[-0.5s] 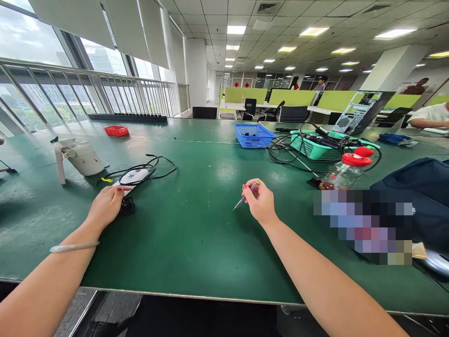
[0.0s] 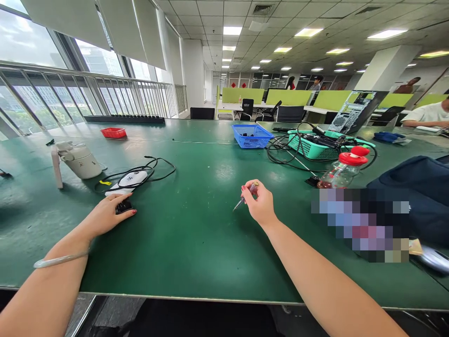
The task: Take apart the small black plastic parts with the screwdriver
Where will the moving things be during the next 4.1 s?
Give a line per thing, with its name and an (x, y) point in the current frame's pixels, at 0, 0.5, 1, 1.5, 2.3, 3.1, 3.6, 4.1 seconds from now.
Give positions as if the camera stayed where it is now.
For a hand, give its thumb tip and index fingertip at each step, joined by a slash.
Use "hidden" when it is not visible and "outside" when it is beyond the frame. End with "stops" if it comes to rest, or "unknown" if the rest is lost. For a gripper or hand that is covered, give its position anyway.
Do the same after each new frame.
clear-handled screwdriver: (246, 196) (245, 197) (243, 197) (241, 194) (234, 199) (225, 214) (218, 226) (227, 213)
square black plastic base: (124, 208) (126, 207) (125, 209) (162, 205) (215, 201) stops
flat black plastic cover: (121, 205) (121, 206) (121, 208) (156, 202) (209, 199) stops
left hand: (136, 209)/(131, 195) (135, 209)/(131, 198) (132, 212)/(131, 199) (165, 207)/(164, 199) (215, 206)/(217, 195) stops
right hand: (241, 187)/(245, 193) (241, 188)/(244, 193) (240, 188)/(243, 194) (237, 189)/(240, 193) (230, 199)/(229, 199) (222, 220)/(224, 223) (216, 235)/(218, 235) (219, 216)/(228, 223)

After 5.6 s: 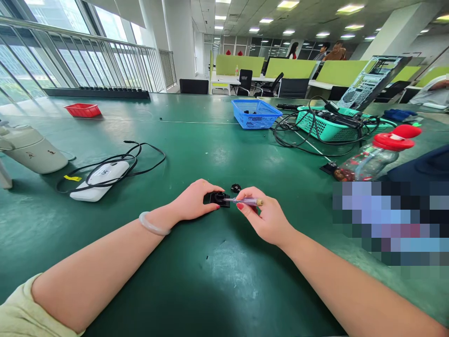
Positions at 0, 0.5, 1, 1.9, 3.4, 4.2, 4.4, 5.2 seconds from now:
clear-handled screwdriver: (243, 200) (254, 194) (250, 193) (257, 190) (259, 185) (256, 189) stops
square black plastic base: (222, 200) (222, 200) (222, 200) (224, 203) (223, 203) (212, 203) (162, 210) (92, 214)
black plug insert with metal pins: (236, 188) (236, 188) (236, 188) (236, 188) hidden hidden hidden (76, 208)
flat black plastic cover: (210, 198) (211, 197) (211, 198) (212, 200) hidden hidden hidden (7, 245)
left hand: (219, 206)/(225, 195) (219, 205)/(225, 192) (218, 206)/(225, 193) (219, 208)/(228, 195) (231, 211)/(230, 192) (216, 207)/(217, 203) (167, 211)/(167, 204) (79, 202)/(79, 195)
right hand: (238, 203)/(238, 205) (250, 193)/(255, 186) (247, 194)/(252, 181) (259, 191)/(263, 179) (259, 181)/(265, 173) (256, 174)/(260, 168) stops

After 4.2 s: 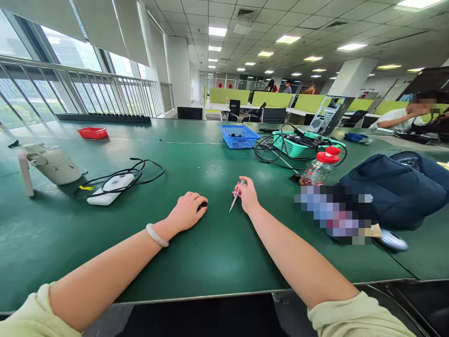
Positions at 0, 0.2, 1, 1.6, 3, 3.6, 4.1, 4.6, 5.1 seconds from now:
square black plastic base: (203, 206) (163, 212) (109, 216) stops
left hand: (206, 207)/(206, 206) (167, 212)/(167, 208) (100, 204)/(97, 200) (102, 205)/(104, 200) (94, 213)/(105, 204) (98, 213)/(106, 203) (101, 211)/(108, 199) (97, 209)/(104, 204) (95, 211)/(101, 207)

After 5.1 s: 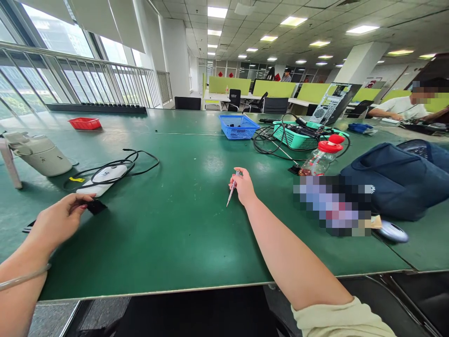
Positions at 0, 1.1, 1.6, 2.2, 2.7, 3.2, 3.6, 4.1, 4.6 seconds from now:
clear-handled screwdriver: (233, 188) (232, 188) (232, 189) (232, 189) (232, 189) (232, 189) (232, 189) (228, 187) (228, 178)
square black plastic base: (96, 207) (96, 207) (96, 207) (96, 207) (96, 207) (102, 208) (102, 207) (142, 196) (213, 192)
flat black plastic cover: (29, 227) (29, 227) (29, 227) (61, 214) (79, 199) (94, 207) (94, 206) (132, 196) (208, 191)
left hand: (83, 202)/(90, 198) (99, 190)/(95, 192) (107, 194)/(100, 197) (61, 219)/(57, 211) (76, 200)/(86, 187) (94, 211)/(106, 199) (96, 206)/(105, 195) (139, 198)/(139, 185) (213, 197)/(215, 184)
right hand: (232, 175)/(235, 169) (231, 175)/(234, 169) (231, 175)/(233, 169) (230, 175)/(233, 169) (230, 175)/(233, 169) (230, 175)/(233, 170) (231, 175)/(233, 169) (228, 171)/(233, 167) (224, 177)/(222, 163)

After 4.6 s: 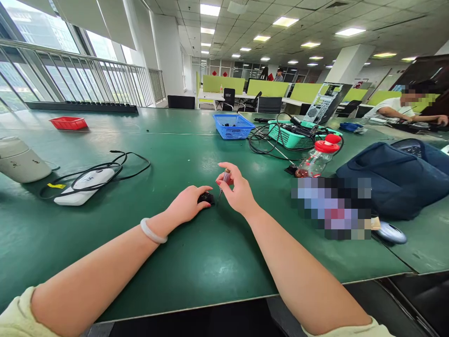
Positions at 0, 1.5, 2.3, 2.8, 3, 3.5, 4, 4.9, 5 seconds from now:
right hand: (219, 182)/(217, 168) (222, 177)/(221, 167) (225, 173)/(232, 170) (229, 176)/(234, 175) (230, 183)/(234, 178) (236, 171)/(240, 166) (214, 185)/(214, 177) (213, 184)/(217, 177) (215, 182)/(220, 175)

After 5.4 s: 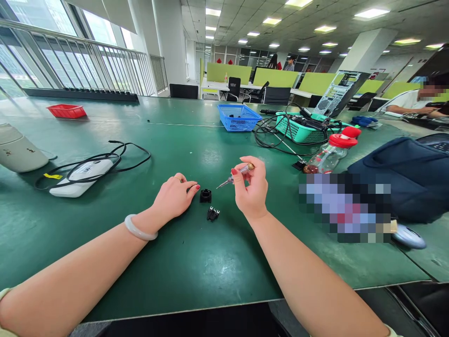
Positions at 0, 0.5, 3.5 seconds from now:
square black plastic base: (206, 196) hidden (65, 206)
black plug insert with metal pins: (213, 214) (212, 210) (58, 198)
left hand: (196, 185)/(197, 186) (215, 215)/(218, 209) (52, 196)/(60, 184)

